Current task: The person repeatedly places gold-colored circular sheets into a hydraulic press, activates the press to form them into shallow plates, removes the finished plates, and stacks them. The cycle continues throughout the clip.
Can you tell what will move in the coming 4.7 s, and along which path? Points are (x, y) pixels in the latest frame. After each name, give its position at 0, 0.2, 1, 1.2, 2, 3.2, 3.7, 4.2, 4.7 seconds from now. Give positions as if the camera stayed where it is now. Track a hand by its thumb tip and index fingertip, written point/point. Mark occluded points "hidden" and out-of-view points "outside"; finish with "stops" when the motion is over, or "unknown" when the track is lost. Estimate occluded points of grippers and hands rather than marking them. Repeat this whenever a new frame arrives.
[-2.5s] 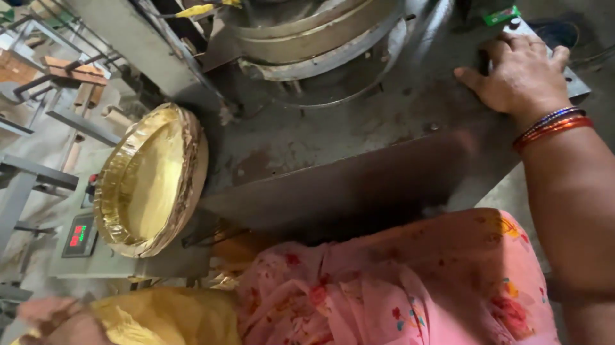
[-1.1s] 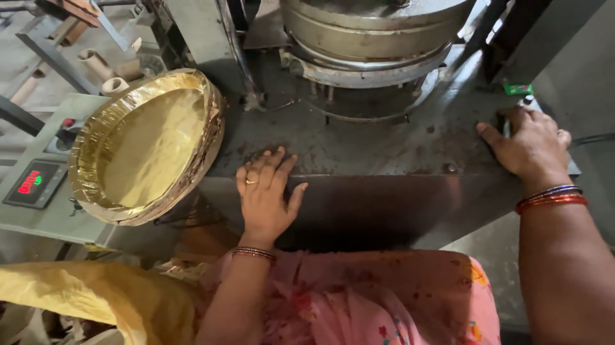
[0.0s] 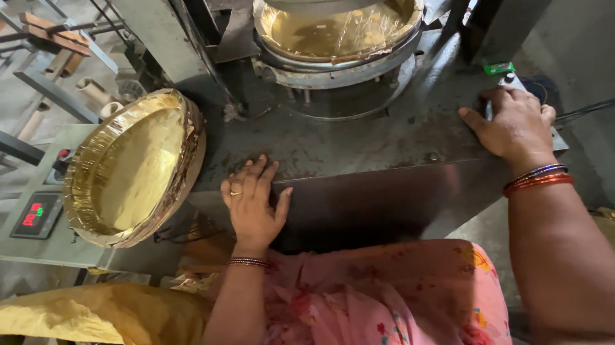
gold paper plate: (338, 24) (338, 24) (411, 227) (178, 204) (127, 164) stops
gold foil sheet offcut: hidden hidden (355, 48) (355, 48) (355, 48) (353, 49) (350, 57) (350, 59) (345, 58)
left hand: (289, 187)/(275, 164) (290, 187)/(275, 163) (304, 255)/(292, 238) (185, 295)/(156, 286) (261, 195)/(236, 168) (284, 135)/(256, 113) (270, 112)/(278, 111) (279, 115)/(280, 117) (279, 116)/(280, 116)
right hand: (461, 113)/(484, 94) (463, 113)/(486, 94) (466, 112)/(489, 98) (465, 110)/(491, 91) (472, 112)/(496, 100) (472, 107)/(494, 97) (469, 110)/(490, 98) stops

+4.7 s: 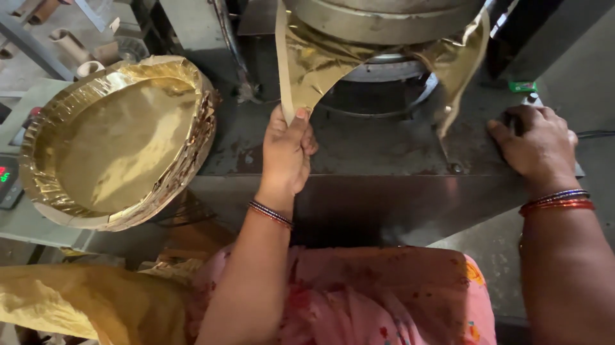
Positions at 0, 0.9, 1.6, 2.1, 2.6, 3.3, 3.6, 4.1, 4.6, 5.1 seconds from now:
gold foil sheet offcut: (380, 53) (344, 68) (404, 88) (415, 88) (420, 84) hidden hidden hidden hidden hidden
left hand: (303, 108)/(304, 108) (305, 106)/(308, 109) (377, 151)/(378, 144) (422, 121)/(391, 108) (430, 103)/(428, 105) outside outside (125, 211)/(129, 195) (258, 174)/(257, 162) (354, 174)/(346, 140)

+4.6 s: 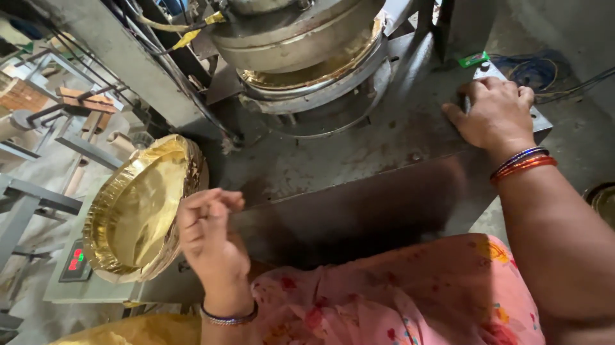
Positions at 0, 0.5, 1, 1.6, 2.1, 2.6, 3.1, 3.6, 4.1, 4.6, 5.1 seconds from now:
gold paper plate: (309, 67) (309, 67) (309, 67) (129, 284) (128, 198) (126, 200) (130, 207) stops
gold foil sheet offcut: hidden hidden hidden (325, 62) (325, 62) (325, 62) (325, 62) (320, 63) (318, 66) (320, 67) (323, 75)
left hand: (216, 204)/(213, 194) (300, 185)/(280, 159) (324, 194)/(292, 163) (38, 319)/(51, 318) (162, 225)/(149, 220) (196, 215)/(152, 197) (188, 227)/(152, 219) (276, 141)/(254, 129) (264, 128)/(216, 124) (250, 128)/(249, 127) (257, 129)/(251, 133)

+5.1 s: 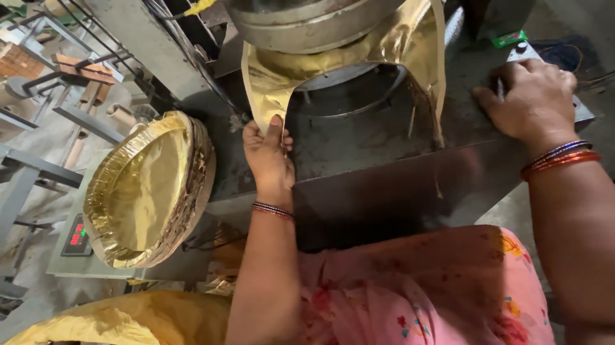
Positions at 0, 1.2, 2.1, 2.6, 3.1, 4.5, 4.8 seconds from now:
gold foil sheet offcut: (344, 58) (380, 90) (387, 72) (290, 150) hidden hidden hidden
left hand: (275, 115)/(267, 119) (356, 136)/(353, 131) (397, 75)/(398, 70) (323, 193)/(334, 187) (31, 331)/(45, 317) (217, 213)/(227, 206) (221, 212)/(232, 205)

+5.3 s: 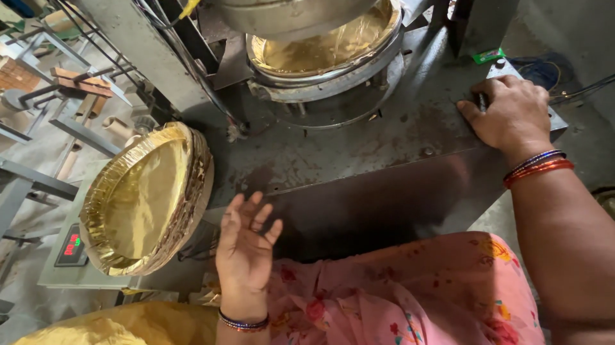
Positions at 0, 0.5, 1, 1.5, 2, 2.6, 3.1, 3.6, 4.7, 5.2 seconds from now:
stack of gold paper plates: (149, 200) (149, 200) (149, 200) (149, 200) (149, 200) (149, 200) (157, 200) hidden hidden outside
gold paper plate: (323, 46) (323, 46) (451, 252) (470, 262) (379, 240) (114, 208) (123, 211) hidden hidden hidden
left hand: (232, 215)/(241, 199) (260, 211)/(264, 194) (354, 249)/(346, 216) (433, 311)/(436, 295) (302, 231)/(302, 225) (134, 232)/(119, 227) (198, 230)/(166, 202) unknown
right hand: (459, 103)/(477, 87) (459, 105)/(475, 91) (459, 99)/(476, 84) (462, 105)/(480, 89) (463, 104)/(485, 88) (464, 105)/(486, 89) (463, 109)/(481, 93) (447, 243)/(453, 172) unknown

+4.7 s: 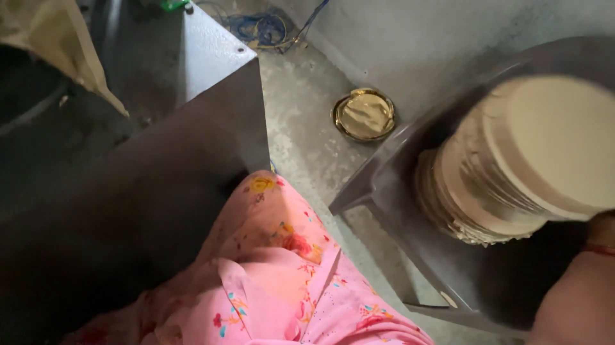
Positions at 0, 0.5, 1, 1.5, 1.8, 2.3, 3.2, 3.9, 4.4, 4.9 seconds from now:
stack of gold paper plates: hidden (516, 178) (489, 175) hidden hidden hidden hidden hidden hidden hidden
gold foil sheet offcut: (48, 36) (48, 36) (48, 36) (48, 36) outside outside (68, 68) hidden hidden hidden

